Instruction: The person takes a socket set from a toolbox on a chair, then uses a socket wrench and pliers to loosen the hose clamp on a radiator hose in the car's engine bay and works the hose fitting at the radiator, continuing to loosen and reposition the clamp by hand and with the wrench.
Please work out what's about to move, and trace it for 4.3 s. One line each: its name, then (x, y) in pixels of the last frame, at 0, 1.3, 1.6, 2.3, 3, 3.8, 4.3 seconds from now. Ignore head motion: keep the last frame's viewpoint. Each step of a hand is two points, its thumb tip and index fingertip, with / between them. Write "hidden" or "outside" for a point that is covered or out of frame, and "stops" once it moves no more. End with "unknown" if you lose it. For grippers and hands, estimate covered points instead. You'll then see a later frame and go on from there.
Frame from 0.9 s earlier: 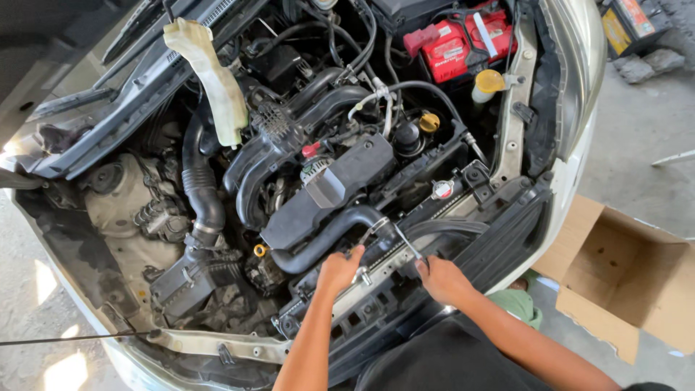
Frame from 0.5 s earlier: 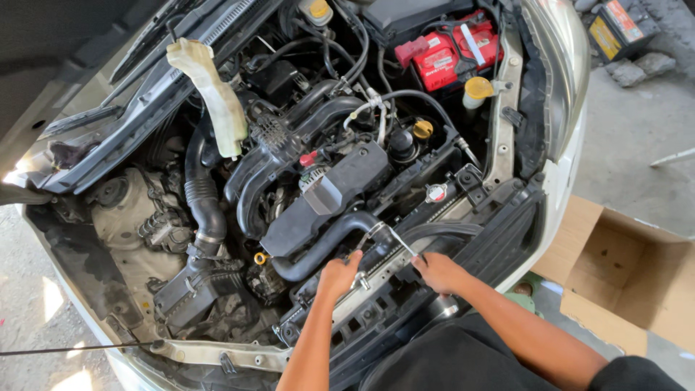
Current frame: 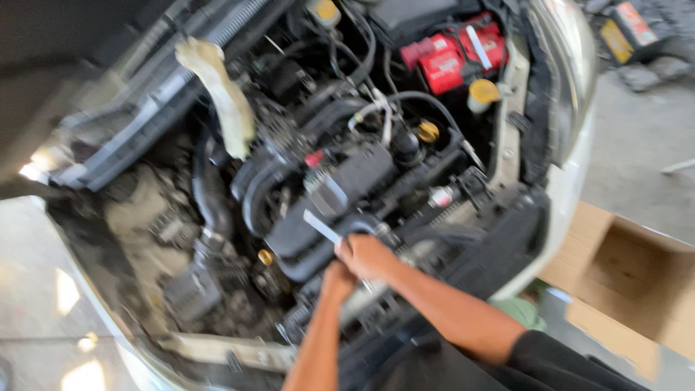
slim silver wrench: (325, 229) (407, 248) (406, 248) (405, 245) (403, 243) (390, 258) (389, 254)
right hand: (346, 234)/(358, 242) (413, 259)/(424, 275) (411, 260)/(423, 278) (409, 260)/(421, 274) (407, 257)/(417, 270) (398, 273)/(404, 286) (393, 270)/(403, 282)

